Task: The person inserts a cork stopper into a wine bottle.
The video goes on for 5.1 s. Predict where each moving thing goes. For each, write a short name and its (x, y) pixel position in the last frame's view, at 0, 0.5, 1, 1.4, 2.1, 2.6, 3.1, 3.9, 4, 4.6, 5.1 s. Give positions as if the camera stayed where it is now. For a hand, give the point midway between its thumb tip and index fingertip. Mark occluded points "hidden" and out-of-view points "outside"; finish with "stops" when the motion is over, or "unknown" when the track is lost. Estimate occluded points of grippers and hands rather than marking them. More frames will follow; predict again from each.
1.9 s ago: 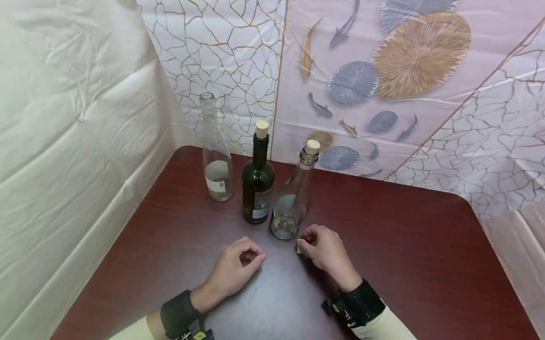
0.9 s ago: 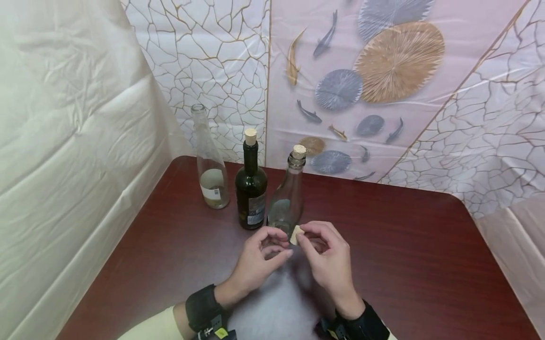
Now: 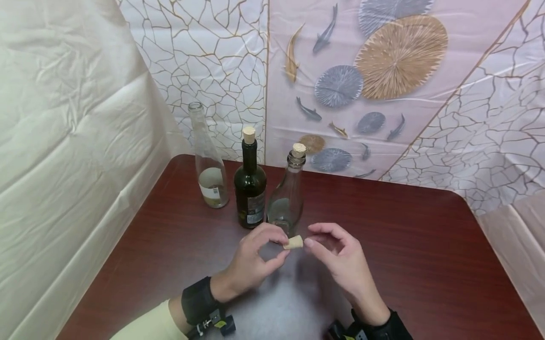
light tan cork stopper: (294, 243) (292, 249) (291, 254) (290, 253) (295, 251) (296, 250) (300, 248) (305, 246) (306, 246) (312, 243) (310, 243)
clear glass bottle with white label: (209, 165) (209, 165) (209, 165) (209, 165) (209, 165) (209, 166) (210, 172) (235, 233) (246, 240) (278, 258) (276, 256)
left hand: (294, 246) (290, 251) (289, 255) (285, 252) (205, 138) (207, 131) (208, 138) (238, 199) (249, 207) (289, 231) (289, 231)
right hand: (312, 234) (301, 245) (297, 251) (299, 251) (304, 249) (305, 248) (308, 247) (315, 243) (316, 243) (322, 239) (321, 236)

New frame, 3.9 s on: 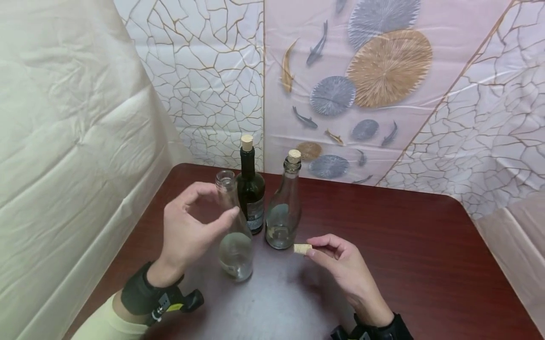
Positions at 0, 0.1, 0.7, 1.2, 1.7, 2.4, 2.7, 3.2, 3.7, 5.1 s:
light tan cork stopper: (302, 249) (302, 249) (308, 246) (306, 246) (305, 225) (299, 208) (287, 205) (278, 209) stops
clear glass bottle with white label: (233, 236) (244, 243) (275, 260) (273, 258) stops
left hand: (236, 203) (246, 211) (284, 233) stops
right hand: (312, 246) (313, 246) (318, 242) (317, 239) (313, 223) (303, 204) (292, 200) (283, 206) (280, 207) (284, 204)

